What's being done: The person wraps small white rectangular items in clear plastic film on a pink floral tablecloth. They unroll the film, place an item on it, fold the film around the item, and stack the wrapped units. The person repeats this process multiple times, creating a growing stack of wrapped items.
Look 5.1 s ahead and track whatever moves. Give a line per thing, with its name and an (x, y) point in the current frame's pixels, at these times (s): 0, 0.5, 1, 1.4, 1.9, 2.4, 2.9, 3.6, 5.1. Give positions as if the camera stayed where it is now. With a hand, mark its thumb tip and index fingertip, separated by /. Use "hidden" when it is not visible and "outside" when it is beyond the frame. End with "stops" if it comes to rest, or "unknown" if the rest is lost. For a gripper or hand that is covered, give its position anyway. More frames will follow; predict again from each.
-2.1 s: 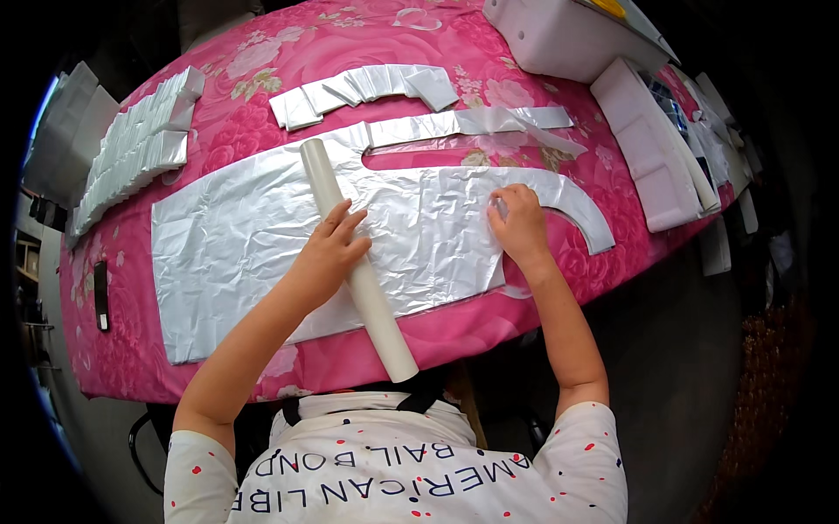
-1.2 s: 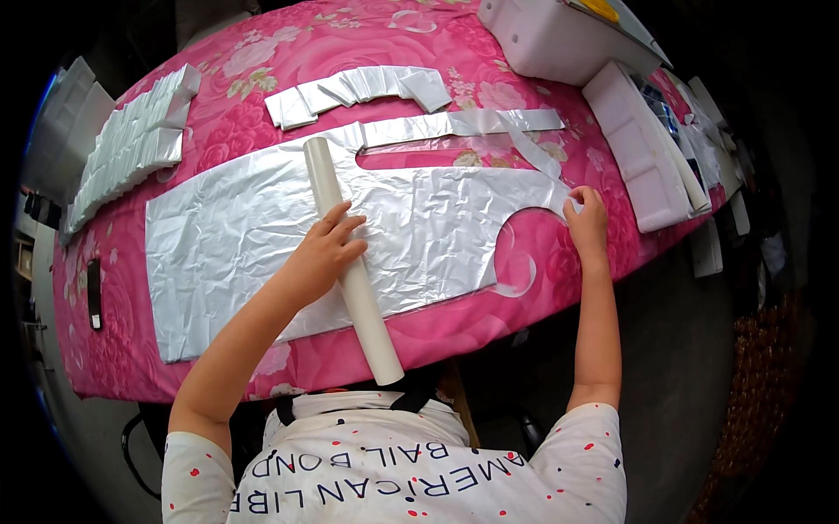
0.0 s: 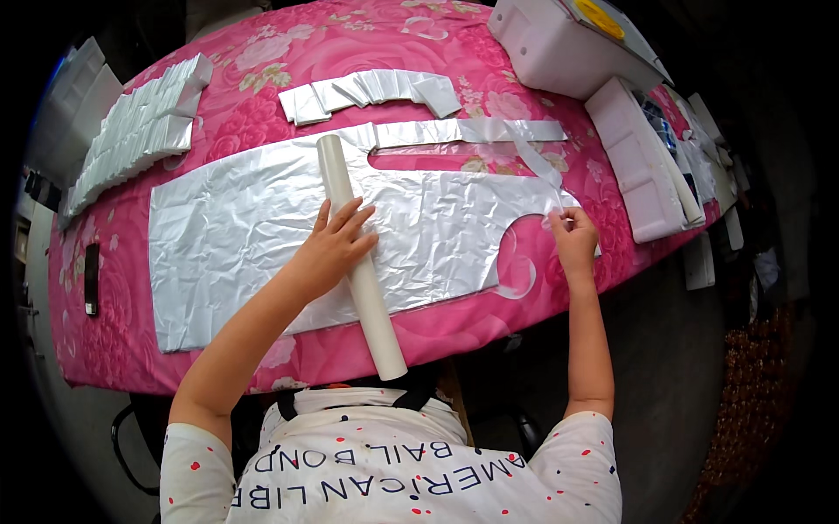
white plastic tube: (358, 257) (358, 248) (368, 253) (377, 255) (368, 252) (368, 252) (368, 252) (368, 252) (168, 283)
thin white plastic apron: (378, 236) (329, 251) (273, 243) (264, 243) (269, 238) (267, 241) (271, 240) (259, 245) (188, 254)
left hand: (354, 251)/(373, 236) (296, 269)/(300, 274) (198, 261)/(194, 244) (362, 270)/(355, 227) unknown
right hand: (555, 216)/(561, 217) (337, 354)/(339, 327) (381, 359)/(407, 345) (388, 359)/(416, 352) (369, 139)/(361, 162) (566, 93)/(551, 79) (187, 239)/(190, 227) (381, 245)/(377, 214) (165, 277)/(155, 253)

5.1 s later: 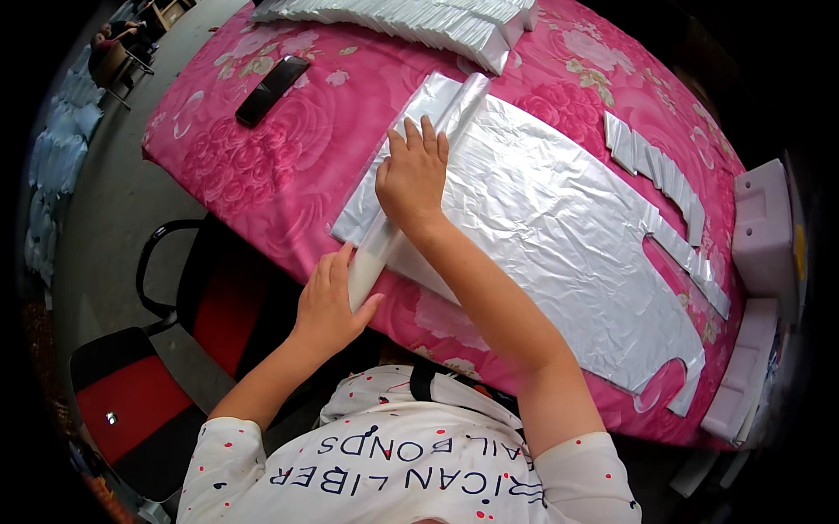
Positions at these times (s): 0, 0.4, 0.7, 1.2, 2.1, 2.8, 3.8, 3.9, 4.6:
white plastic tube: (412, 181) (437, 210) (517, 199) (570, 220) (445, 299) (452, 304) (549, 289) (550, 287) (548, 276)
thin white plastic apron: (422, 160) (452, 151) (513, 148) (544, 171) (483, 255) (487, 264) (552, 262) (553, 261) hidden
left hand: (369, 296)/(351, 247) (382, 336)/(407, 291) (443, 346)/(444, 308) (491, 334)/(481, 308) (412, 346)/(404, 341) (406, 352)/(411, 357) (506, 302)/(541, 273) (503, 315)/(540, 283) unknown
right hand: (391, 163)/(396, 131) (432, 163)/(433, 139) (502, 178)/(501, 137) (527, 216)/(524, 184) (556, 209)/(559, 199) (554, 217)/(554, 225) (616, 212)/(614, 218) (615, 212)/(613, 218) (564, 309)/(574, 276)

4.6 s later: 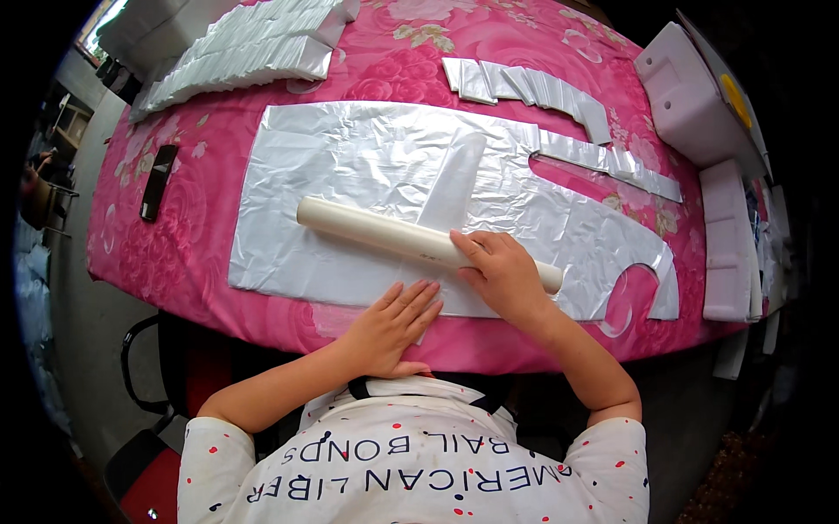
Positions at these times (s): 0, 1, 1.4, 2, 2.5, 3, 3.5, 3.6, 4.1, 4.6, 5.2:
white plastic tube: (427, 244) (437, 189) (438, 149) (444, 152) stops
thin white plastic apron: hidden (442, 244) (432, 252) (436, 270) (445, 218) (443, 209) (442, 214) (443, 217) (441, 271) (443, 239) (458, 239)
right hand: (466, 267)/(459, 232) (479, 204)/(464, 175) (476, 202)/(458, 171) (457, 290)/(442, 268) (457, 248)/(457, 252) (455, 251)/(467, 234) (457, 247)/(445, 216) (461, 245)/(448, 216) (463, 295)/(444, 283) (462, 250)/(464, 258) (461, 250)/(468, 261)

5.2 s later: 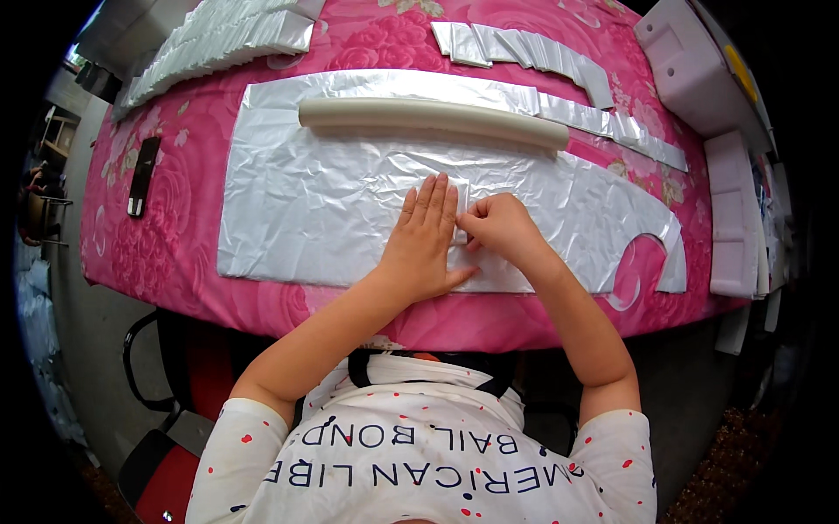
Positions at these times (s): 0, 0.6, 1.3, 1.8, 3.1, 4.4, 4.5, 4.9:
thin white plastic apron: (456, 210) (451, 206) (316, 353) (597, 91) hidden hidden hidden hidden
bunch of folded white plastic aprons: (528, 48) (528, 48) (528, 48) (528, 48) (488, 63) (455, 211) (450, 204) (435, 201)
left hand: (472, 265)/(453, 185) (408, 270)/(386, 216) (323, 350)/(322, 341) (384, 100)/(369, 76) (481, 81)/(468, 62) (425, 241)/(452, 156) (426, 253)/(432, 146) (438, 262)/(392, 138)
right hand: (460, 221)/(468, 232) (436, 223)/(438, 183) (311, 344)/(285, 319) (601, 92)/(600, 93) (485, 89)/(501, 53) (445, 240)/(462, 149) (448, 238)/(468, 152) (437, 250)/(457, 157)

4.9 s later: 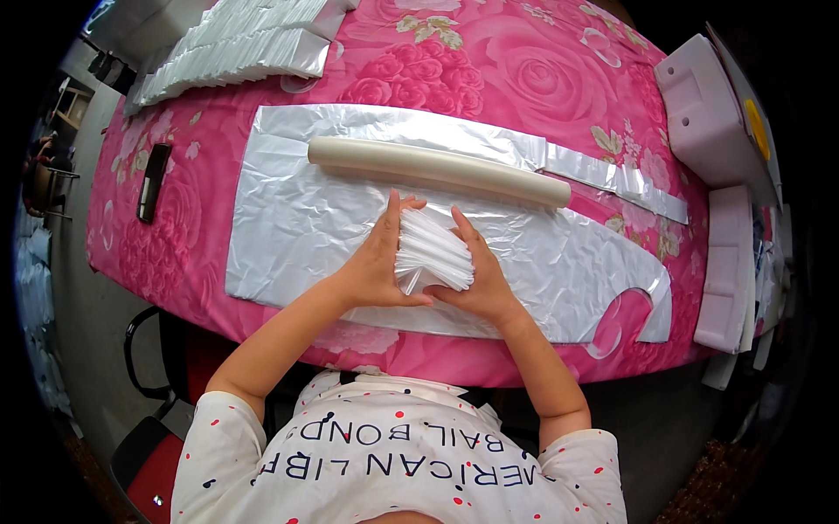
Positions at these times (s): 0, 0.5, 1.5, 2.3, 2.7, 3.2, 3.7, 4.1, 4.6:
bunch of folded white plastic aprons: (431, 252) (432, 267) (430, 272) (437, 280) (445, 278) (458, 277) (454, 279) (511, 84) (406, 3)
left hand: (429, 305)/(395, 190) (422, 307)/(396, 216) (419, 295)/(411, 243) (442, 329)/(401, 244) (448, 328)/(411, 244) (467, 347)/(455, 277) (435, 328)/(450, 286) (360, 272)/(371, 239) (358, 275)/(367, 237)
right hand: (430, 293)/(457, 207) (429, 300)/(466, 208) (449, 291)/(439, 233) (474, 272)/(446, 255) (479, 277)/(494, 249) (467, 277)/(483, 282) (467, 273)/(485, 273) (513, 72)/(531, 72) outside

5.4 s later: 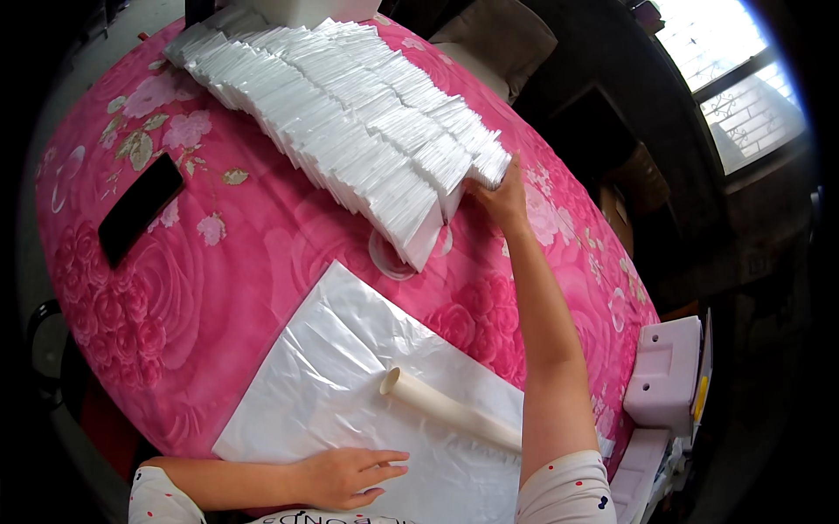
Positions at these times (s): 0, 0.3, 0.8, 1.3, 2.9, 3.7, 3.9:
white plastic tube: (472, 422) (472, 422) (472, 422) (472, 422) (472, 422) (473, 444) (454, 471)
left hand: (380, 490)/(406, 470) (380, 492)/(406, 471) (378, 494)/(404, 468) (378, 494)/(403, 469) (376, 490)/(401, 475) (356, 449)/(373, 408) (389, 483)/(412, 445)
right hand: (464, 185)/(517, 152) (469, 187)/(523, 153) (504, 136)/(524, 128) (488, 122)/(510, 116) (488, 189)/(523, 144) (477, 491)/(503, 467) (436, 512)/(458, 486)

